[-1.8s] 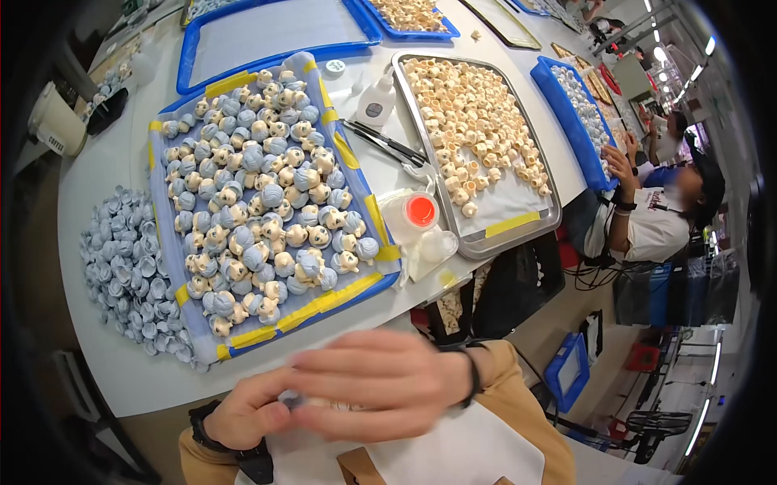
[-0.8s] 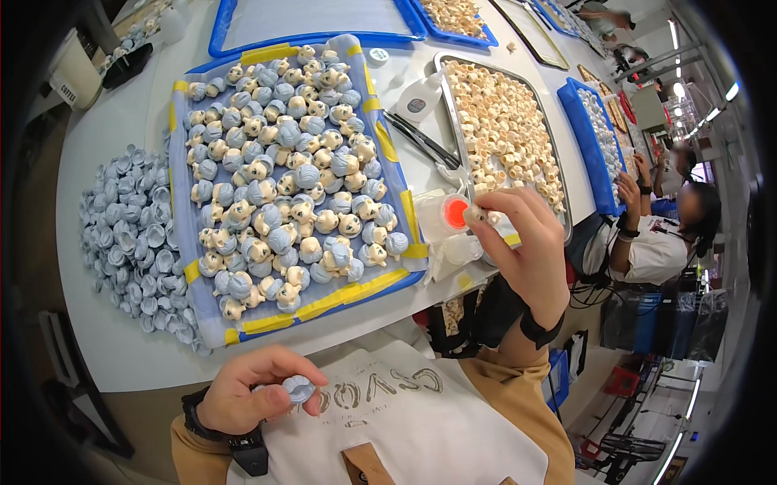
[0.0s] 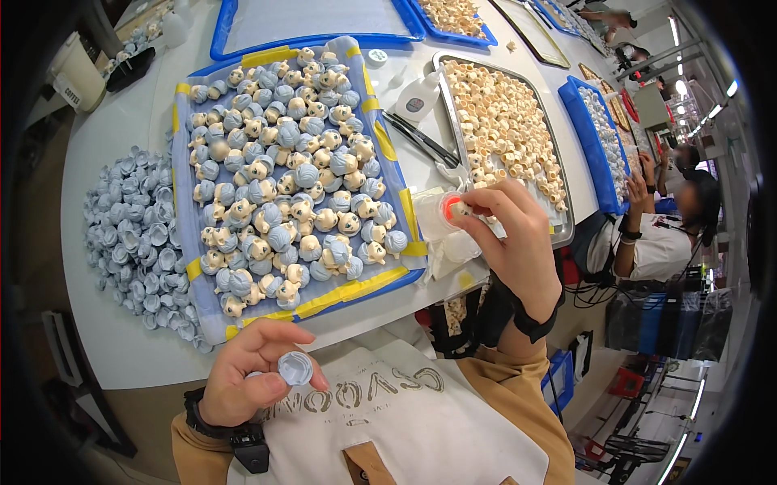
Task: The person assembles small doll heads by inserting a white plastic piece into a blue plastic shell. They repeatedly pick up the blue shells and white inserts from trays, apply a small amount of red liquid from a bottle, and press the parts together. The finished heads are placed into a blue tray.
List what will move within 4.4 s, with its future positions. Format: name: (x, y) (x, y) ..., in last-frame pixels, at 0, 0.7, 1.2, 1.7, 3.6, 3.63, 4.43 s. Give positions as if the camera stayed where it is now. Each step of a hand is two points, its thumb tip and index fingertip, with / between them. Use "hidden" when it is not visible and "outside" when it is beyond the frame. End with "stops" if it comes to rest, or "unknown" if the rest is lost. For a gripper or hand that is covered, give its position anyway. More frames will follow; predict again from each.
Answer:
cream doll face piece: (460, 210) (385, 351) (315, 370) (320, 364) hidden hidden hidden
light blue plastic shell: (295, 369) (311, 354) (302, 362) (303, 368) hidden hidden hidden
light blue plastic shell: hidden (262, 371) (251, 374) (253, 375) (267, 370) (269, 366) (284, 379)
left hand: (281, 377)/(305, 336) (310, 377)/(306, 331) (309, 387)/(299, 351) (315, 389)/(305, 347) (277, 390)/(266, 342) (275, 387)/(268, 339) (270, 386)/(289, 354)
right hand: (462, 218)/(474, 203) (380, 370)/(391, 333) (313, 386)/(328, 355) (317, 395)/(332, 354) (544, 208)/(553, 177) (546, 208)/(555, 179) (559, 210)/(567, 205)

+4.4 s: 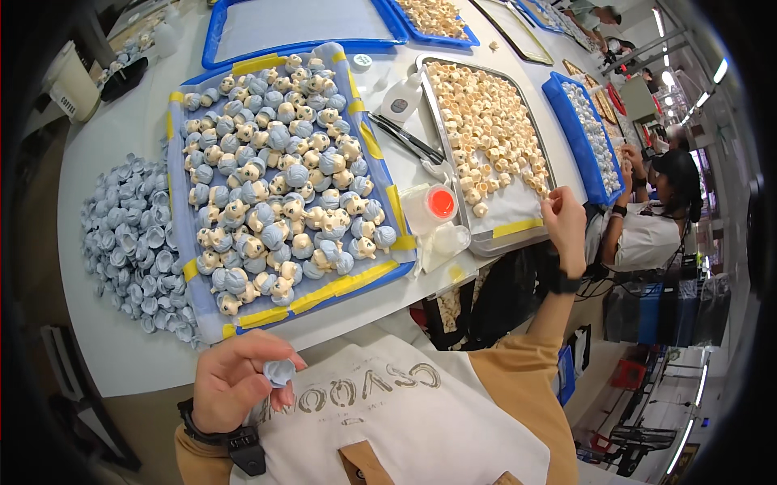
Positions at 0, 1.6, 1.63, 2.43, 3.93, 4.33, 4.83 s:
light blue plastic shell: (279, 372) (300, 358) (300, 358) (301, 358) (300, 348) (299, 359) (354, 295)
cream doll face piece: (545, 196) (446, 200) (445, 200) (453, 203) (323, 349) (317, 359) (372, 288)
left hand: (266, 379)/(283, 348) (284, 359)/(311, 342) (283, 359)/(310, 342) (289, 369)/(305, 328) (296, 367)/(295, 327) (289, 353)/(285, 297) (200, 398)/(216, 346)
right hand: (544, 200)/(551, 195) (453, 208)/(449, 186) (452, 209)/(448, 186) (462, 208)/(458, 195) (334, 357)/(318, 341) (315, 371)/(298, 335) (351, 305)/(355, 272)

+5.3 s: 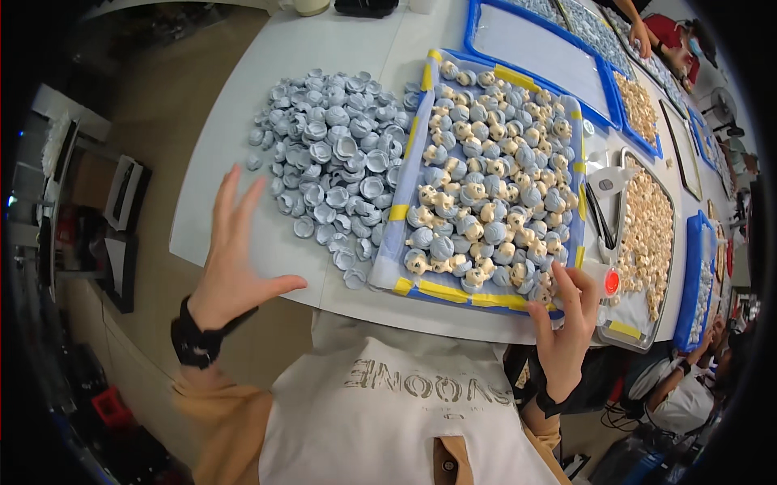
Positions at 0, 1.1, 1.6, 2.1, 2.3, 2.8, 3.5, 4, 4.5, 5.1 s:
handful of light blue shells: hidden hidden (265, 130) (233, 238) (398, 315) (438, 346) (444, 354) (442, 347) (439, 340) (440, 335)
cream doll face piece: hidden hidden hidden hidden (650, 319) (642, 335) (496, 368) (482, 361) (613, 285) (611, 280)
left hand: (297, 271)/(254, 175) (271, 166)/(276, 130) (260, 134)/(268, 119) (238, 192)/(277, 183) (398, 281)/(423, 295) (457, 321)/(478, 339) (455, 360)/(463, 359) (453, 355)/(466, 353) (447, 365)/(462, 344) (447, 368)/(460, 343)
right hand: (534, 306)/(559, 268) (541, 308)/(555, 280) (540, 309)/(556, 281) (661, 320)/(668, 312) (651, 320)/(655, 318) (636, 338)/(656, 321) (487, 384)/(507, 349) (489, 372)/(499, 346) (615, 291)/(626, 281) (610, 289)/(621, 277)

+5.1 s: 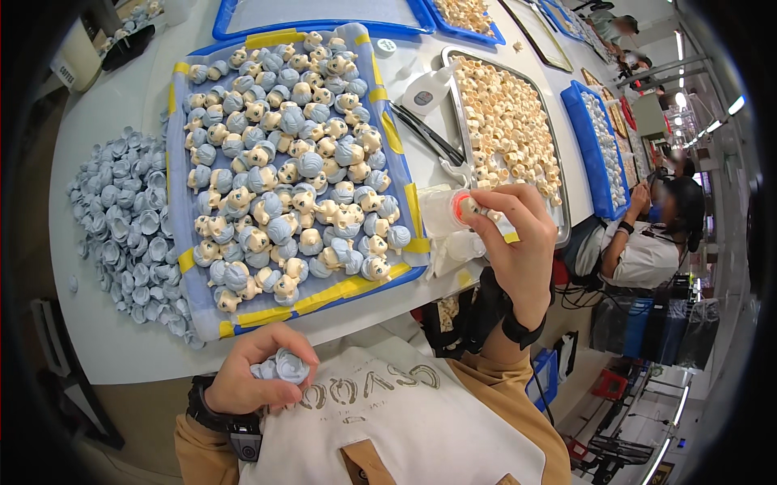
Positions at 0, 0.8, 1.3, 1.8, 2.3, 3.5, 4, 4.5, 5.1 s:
handful of light blue shells: (278, 367) (291, 373) (294, 381) (293, 364) (287, 359) (277, 358) (284, 367) (284, 360) (283, 353)
cream doll face piece: (469, 206) (448, 330) (345, 409) (356, 355) (346, 362) (473, 209) (469, 204) (477, 207) (485, 214)
light blue plastic shell: (291, 366) (313, 371) (321, 378) (327, 367) (318, 364) (304, 362) (312, 367) (309, 358) (311, 354)
left hand: (299, 399)/(308, 361) (334, 406)/(327, 357) (339, 409)/(337, 359) (312, 380)/(322, 345) (311, 374)/(314, 337) (296, 386)/(295, 343) (306, 392)/(317, 343) (307, 387)/(310, 337) (299, 368)/(312, 322)
right hand: (473, 216)/(481, 197) (435, 336)/(448, 303) (348, 419)/(335, 393) (351, 381)/(352, 334) (344, 390)/(338, 343) (480, 216)/(483, 200) (475, 212)/(481, 195) (479, 216)/(493, 199) (480, 232)/(495, 209)

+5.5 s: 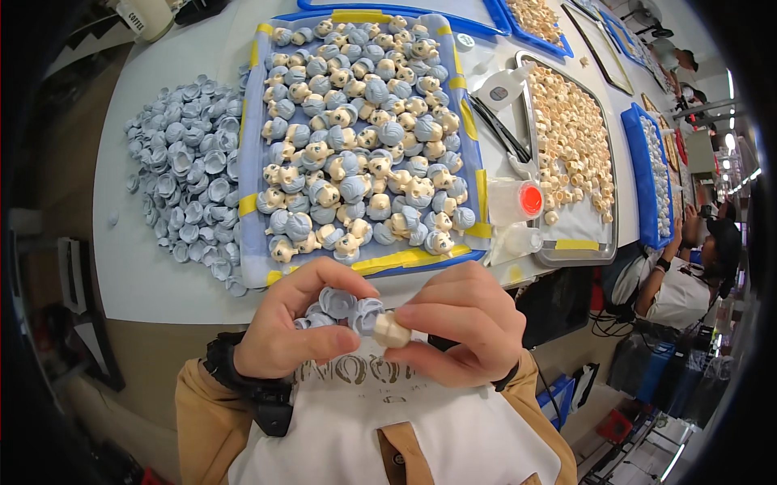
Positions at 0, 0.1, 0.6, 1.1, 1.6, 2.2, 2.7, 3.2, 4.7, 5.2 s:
small translucent squeeze bottle: (501, 89) (501, 89) (501, 89) (501, 89) (501, 89) (546, 101) (578, 237) (577, 241) hidden (575, 241)
handful of light blue shells: (329, 310) (325, 310) (317, 315) (309, 302) (264, 306) (264, 319) (271, 330) (272, 321) (276, 322) hidden
cream doll face piece: (391, 330) (380, 323) (372, 328) (368, 290) hidden hidden hidden hidden hidden hidden
light blue plastic shell: (367, 316) (362, 317) (357, 326) (353, 288) hidden hidden hidden hidden hidden hidden
left hand: (355, 339)/(364, 295) (355, 340)/(360, 296) (357, 343)/(351, 305) (312, 298)/(334, 286) (242, 283)/(277, 272) (240, 298)/(282, 293) (250, 319)/(287, 311) (254, 320)/(288, 297) (264, 317)/(292, 296) unknown
right hand: (389, 348)/(404, 311) (386, 344)/(397, 309) (375, 348)/(382, 310) (361, 293)/(380, 261) (573, 182)/(597, 136) (540, 107)/(545, 96) (567, 250)/(564, 223) (566, 251)/(561, 223) unknown

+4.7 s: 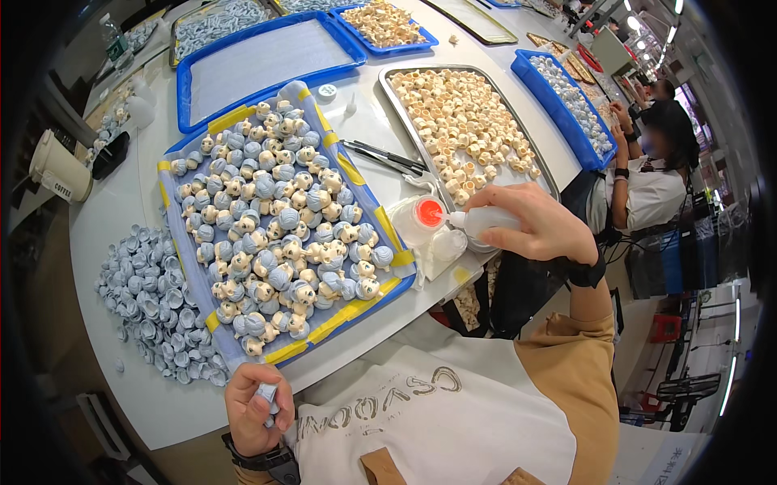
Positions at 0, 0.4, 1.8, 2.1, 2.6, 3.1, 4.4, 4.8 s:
small translucent squeeze bottle: hidden (491, 226) (492, 225) (488, 223) (378, 107) (367, 118) stops
handful of light blue shells: (267, 403) hidden (268, 400) (267, 395) (250, 390) (260, 381) (282, 392) (284, 395)

